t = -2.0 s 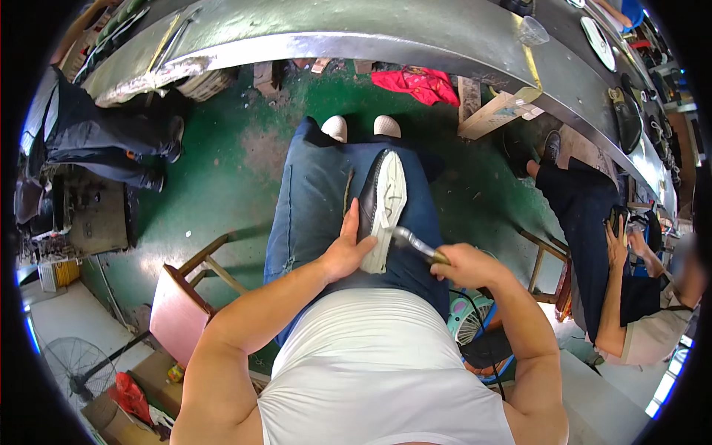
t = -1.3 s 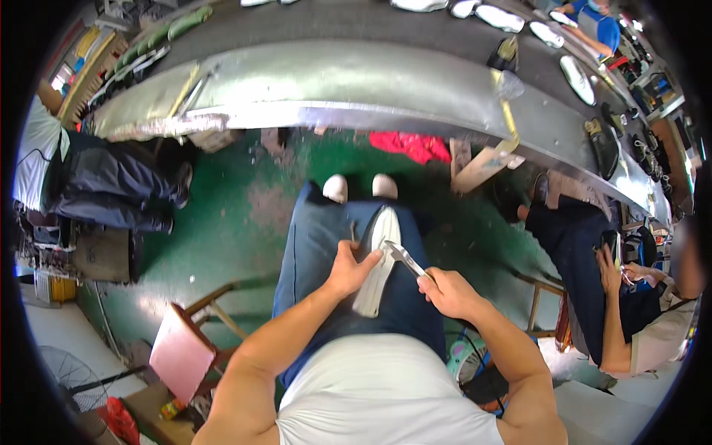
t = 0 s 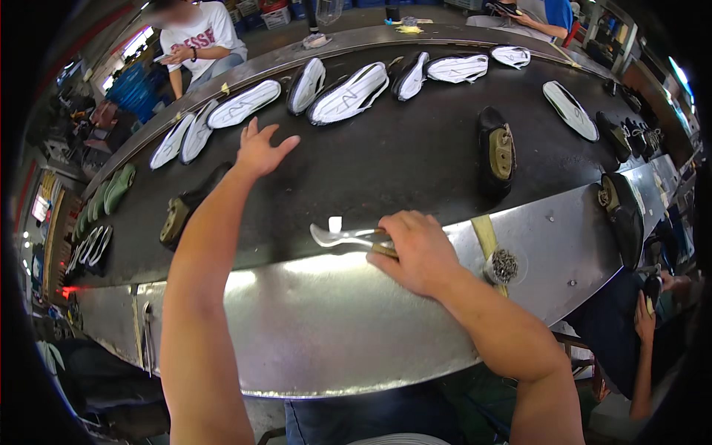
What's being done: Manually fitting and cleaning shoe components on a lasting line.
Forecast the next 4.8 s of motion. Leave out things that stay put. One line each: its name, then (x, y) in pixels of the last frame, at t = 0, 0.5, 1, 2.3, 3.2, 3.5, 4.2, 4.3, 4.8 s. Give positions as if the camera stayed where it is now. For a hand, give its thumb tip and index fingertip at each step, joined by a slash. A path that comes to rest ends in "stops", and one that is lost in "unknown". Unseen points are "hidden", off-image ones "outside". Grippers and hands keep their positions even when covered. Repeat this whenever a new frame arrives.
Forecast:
metal lasting pliers: (354, 237) (341, 246) (353, 212) (389, 180) (470, 426) (469, 433) (464, 420) (461, 419) (428, 413)
black shoe on last with white insole: (348, 93) (343, 92) (272, 264) (251, 351) (251, 351) (251, 351) (330, 423) outside outside
black shoe on last with white insole: (306, 86) (301, 81) (232, 238) (209, 306) stops
left hand: (293, 144)/(274, 130) (317, 105)/(297, 112) (234, 298)/(223, 292) outside outside (279, 442)/(243, 424) (315, 442)/(281, 408) outside/(323, 444) outside/(408, 419)
right hand: (375, 256)/(388, 233) (365, 265)/(375, 235) (367, 239)/(381, 210) (399, 209)/(417, 178) (483, 437)/(486, 425) outside/(484, 431) (458, 441)/(469, 427) (450, 441)/(462, 424) (429, 437)/(435, 424)

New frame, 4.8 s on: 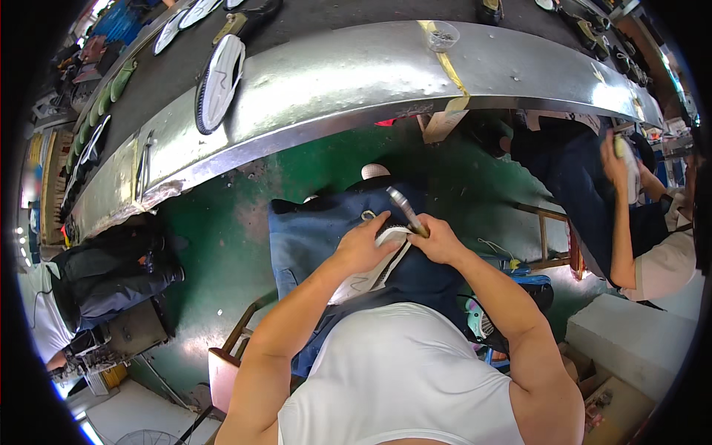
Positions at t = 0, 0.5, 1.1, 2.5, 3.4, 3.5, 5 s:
metal lasting pliers: (406, 210) (409, 228) (318, 251) (331, 234) (385, 247) (384, 247) (381, 228)
black shoe on last with white insole: (373, 265) (334, 252) (298, 272) (315, 262) (374, 240) stops
left hand: (399, 245)/(386, 212) (333, 237)/(312, 198) (279, 246)/(273, 228) (311, 279)/(291, 256) (366, 268)/(355, 237) (366, 265)/(355, 237) (370, 263)/(363, 236)
right hand: (409, 241)/(414, 228) (414, 262)/(407, 251) (325, 269)/(326, 272) (331, 266)/(343, 252) (408, 255)/(410, 246) (407, 254)/(408, 245) (391, 235)/(405, 236)

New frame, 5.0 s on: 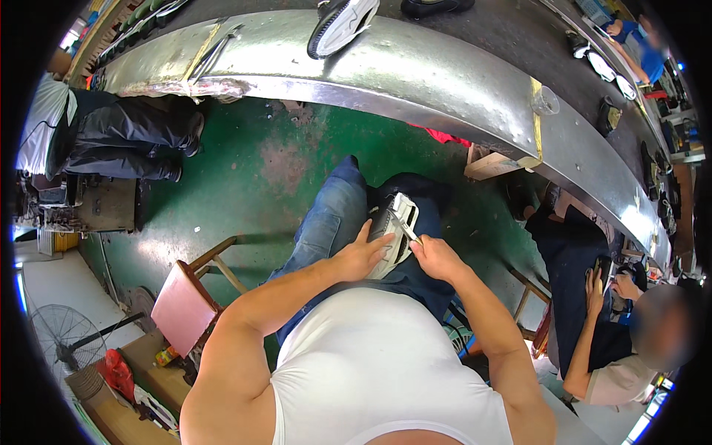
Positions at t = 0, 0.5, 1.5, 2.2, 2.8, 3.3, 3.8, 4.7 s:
metal lasting pliers: (406, 229) (444, 241) (409, 240) (409, 233) (409, 237) (409, 213) (406, 235) (439, 222)
black shoe on last with white insole: (392, 235) (392, 212) (392, 235) (391, 236) (389, 236) (391, 236) (390, 238) (385, 230)
left hand: (381, 255)/(385, 228) (365, 232)/(376, 192) (376, 224)/(378, 220) (388, 229)/(383, 206) (384, 230)/(394, 209) (388, 234)/(386, 207) (382, 255)/(377, 219) (364, 251)/(369, 218)
right hand: (414, 240)/(421, 247) (432, 262)/(430, 259) (421, 262)/(427, 256) (412, 253)/(410, 251) (410, 256)/(403, 260) (416, 225)/(422, 236) (412, 252)/(422, 256) (440, 248)/(446, 242)

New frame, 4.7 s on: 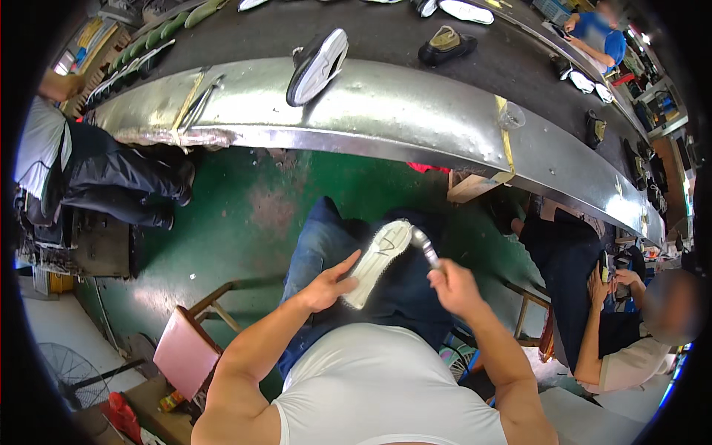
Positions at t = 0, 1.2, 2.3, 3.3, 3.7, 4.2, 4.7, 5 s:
metal lasting pliers: (426, 248) (462, 129) (392, 250) (391, 263) (394, 260) (385, 260) (384, 238) (415, 237)
black shoe on last with white insole: (376, 263) (434, 40) stops
black shoe on last with white insole: (317, 67) (298, 86) (363, 270) (366, 270) (368, 269) (364, 272) (368, 272) (374, 269)
left hand: (358, 284)/(359, 253) (329, 44)/(316, 44) (361, 240)/(368, 221) (365, 238)/(367, 221) (365, 240)/(365, 221) (362, 242)/(366, 222) (368, 238)/(372, 223) (366, 249)/(362, 238)
right hand: (430, 272)/(435, 266) (467, 145)/(482, 132) (389, 270)/(381, 273) (388, 284)/(384, 287) (394, 276)/(394, 282) (390, 279)/(395, 274) (392, 253)/(398, 255) (397, 258)/(406, 263)

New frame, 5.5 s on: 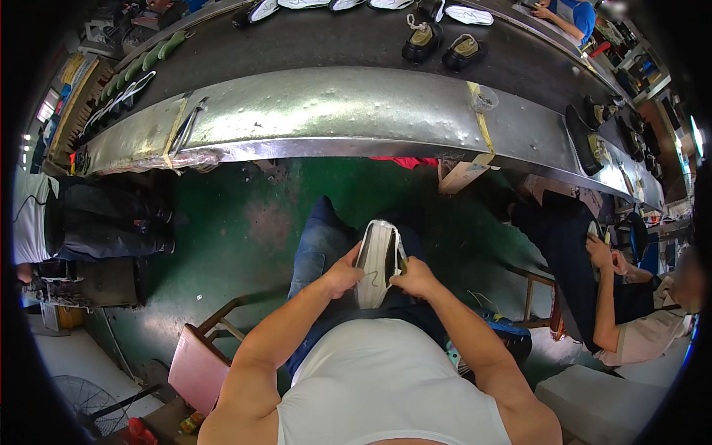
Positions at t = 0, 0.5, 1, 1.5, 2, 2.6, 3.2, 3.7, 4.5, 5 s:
metal lasting pliers: (398, 257) (390, 271) (380, 276) (393, 252) (382, 243) (422, 257) (417, 259) (387, 256) (392, 265) (387, 237)
black shoe on last with white insole: (378, 264) (384, 260) (374, 258) (378, 259) (373, 261) (374, 242) (368, 264) (373, 267) stops
left hand: (365, 281)/(367, 248) (374, 288)/(365, 250) (348, 253)/(355, 254) (368, 262)/(365, 240) (365, 269)/(353, 251) (355, 275)/(361, 233) (369, 229)/(365, 220) (354, 249)/(361, 247) (373, 246)/(370, 244) (380, 250)/(366, 247)
right hand: (395, 276)/(404, 269) (411, 281)/(409, 267) (391, 293)/(398, 288) (403, 270)/(409, 270) (387, 248)/(400, 251) (414, 280)/(413, 274) (420, 282)/(420, 277) (399, 273)/(404, 262) (398, 284)/(404, 287) (395, 243)/(406, 251)

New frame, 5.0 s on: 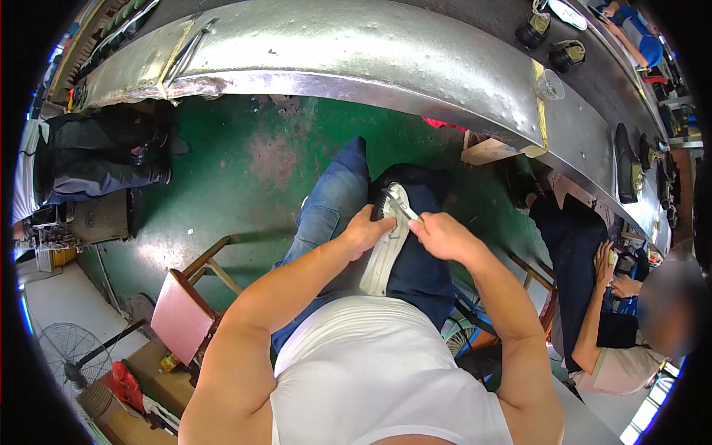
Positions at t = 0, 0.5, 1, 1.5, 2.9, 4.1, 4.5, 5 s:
metal lasting pliers: (406, 209) (409, 264) (404, 274) (401, 288) (400, 268) (413, 265) stops
black shoe on last with white insole: (385, 238) (385, 239) (388, 241) (391, 239) (389, 155) (406, 222) (449, 107) (554, 33)
left hand: (394, 220)/(377, 210) (400, 223)/(375, 210) (390, 244)/(375, 207) (380, 271)/(362, 220) (355, 130)/(401, 147) (373, 168)/(424, 184) (419, 106)/(433, 102) (427, 74)/(433, 72)
right hand: (414, 219)/(423, 229) (422, 282)/(422, 269) (416, 294)/(420, 288) (421, 307)/(429, 312) (418, 288)/(426, 266) (430, 271)/(440, 237) (453, 202)/(488, 138) (555, 56)/(557, 53)

